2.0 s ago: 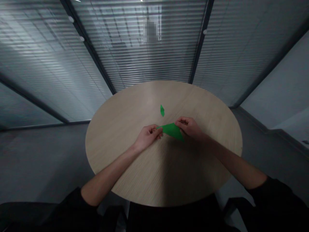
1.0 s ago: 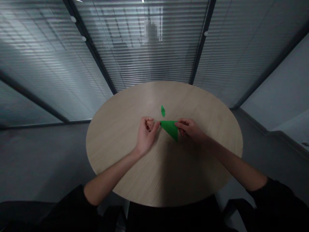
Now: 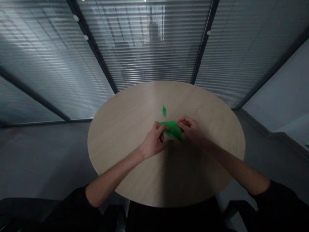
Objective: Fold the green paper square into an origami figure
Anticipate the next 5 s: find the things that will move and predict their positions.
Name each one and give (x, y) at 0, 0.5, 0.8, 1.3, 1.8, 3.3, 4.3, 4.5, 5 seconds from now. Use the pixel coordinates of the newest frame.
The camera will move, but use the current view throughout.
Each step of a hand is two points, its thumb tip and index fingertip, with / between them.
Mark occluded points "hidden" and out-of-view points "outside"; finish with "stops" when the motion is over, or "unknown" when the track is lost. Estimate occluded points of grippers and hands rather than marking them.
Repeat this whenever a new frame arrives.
left hand: (173, 142)/(169, 133) (164, 134)/(168, 130) (166, 134)/(167, 130) (166, 130)/(166, 130) (168, 132)/(165, 121) (172, 131)/(172, 133) (172, 133)/(170, 136) (172, 132)/(172, 137) (174, 133)/(171, 133)
right hand: (175, 123)/(179, 125) (180, 123)/(176, 123) (182, 132)/(173, 128) (176, 131)/(174, 130) (173, 128)/(176, 123) (172, 131)/(172, 130) (170, 134)/(174, 135) (173, 131)/(172, 124) (173, 130)/(173, 128)

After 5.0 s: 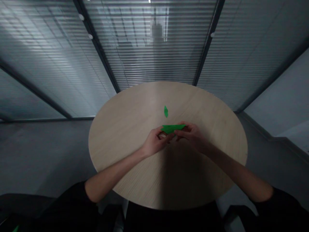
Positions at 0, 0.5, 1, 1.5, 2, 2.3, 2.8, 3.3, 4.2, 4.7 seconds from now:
green origami paper: (173, 128) (171, 129) (170, 128) (170, 132) (170, 133) (169, 133) (170, 134) (169, 133) (169, 133) (168, 131)
left hand: (175, 135)/(172, 135) (171, 129)/(168, 129) (171, 128)/(167, 126) (172, 130)/(172, 128) (171, 131)/(174, 127) (171, 131)/(174, 127) (172, 131)/(174, 128) (172, 131)/(174, 129) (173, 131)/(173, 128) (171, 130)/(171, 126)
right hand: (174, 132)/(174, 130) (170, 131)/(172, 131) (172, 126)/(174, 131) (172, 128)/(174, 133) (174, 127)/(176, 134) (175, 126)/(177, 134) (174, 126)/(177, 135) (172, 128)/(175, 134) (173, 128)/(175, 134) (168, 137)/(169, 141)

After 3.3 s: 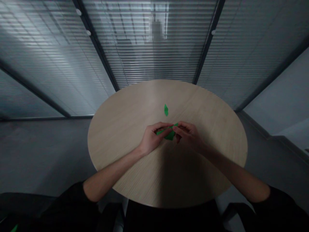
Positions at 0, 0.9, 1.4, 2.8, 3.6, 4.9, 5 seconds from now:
green origami paper: (169, 132) (169, 131) (168, 130) (168, 129) (168, 133) (174, 129) (174, 129)
left hand: (172, 130)/(174, 128) (173, 129)/(173, 127) (171, 128)/(170, 125) (171, 129)/(171, 126) (171, 129)/(172, 128) (172, 131)/(168, 124) (174, 132)/(170, 129)
right hand: (172, 127)/(175, 133) (173, 127)/(175, 133) (168, 136)/(169, 140) (168, 133)/(169, 136) (174, 125)/(174, 131) (172, 130)/(174, 132) (172, 130)/(174, 132)

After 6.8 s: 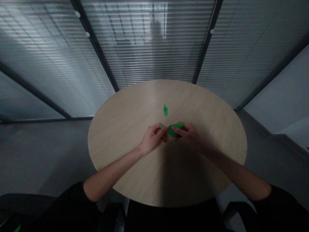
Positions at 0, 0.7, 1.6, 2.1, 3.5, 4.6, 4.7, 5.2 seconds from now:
green origami paper: (174, 130) (176, 131) (174, 131) (172, 127) (167, 130) (166, 135) (167, 134) (176, 131)
left hand: (170, 126)/(165, 134) (172, 128)/(169, 135) (170, 126)/(167, 135) (166, 122)/(164, 134) (172, 130)/(168, 134) (166, 123)/(164, 128) (165, 122)/(163, 127) (172, 130)/(169, 134)
right hand: (171, 128)/(172, 132) (171, 130)/(172, 132) (172, 127)/(173, 132) (168, 134)/(173, 140) (169, 135)/(172, 140) (170, 134)/(174, 139) (171, 130)/(174, 136) (177, 124)/(178, 128)

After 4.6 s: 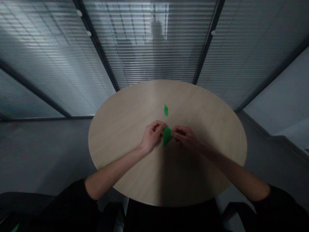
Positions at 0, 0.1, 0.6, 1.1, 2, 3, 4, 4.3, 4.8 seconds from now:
green origami paper: (167, 135) (167, 134) (177, 131) (172, 128) (174, 132) stops
left hand: (167, 123)/(164, 128) (166, 122)/(163, 127) (173, 130)/(169, 134) (168, 123)/(168, 130) (172, 130)/(171, 127) (170, 126)/(169, 129) (170, 128)/(170, 124) (171, 127)/(169, 128) (171, 126)/(169, 127)
right hand: (170, 134)/(175, 139) (172, 130)/(174, 137) (177, 124)/(179, 128) (174, 125)/(173, 129) (173, 128)/(173, 127) (171, 131)/(174, 133) (174, 127)/(173, 131) stops

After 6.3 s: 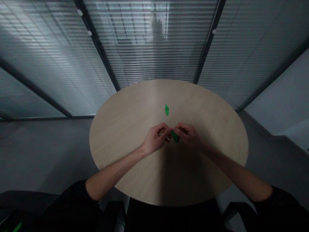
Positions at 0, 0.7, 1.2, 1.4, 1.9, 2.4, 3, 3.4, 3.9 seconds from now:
green origami paper: (175, 136) (173, 136) (172, 134) (173, 133) (174, 136) (172, 135) (173, 127) stops

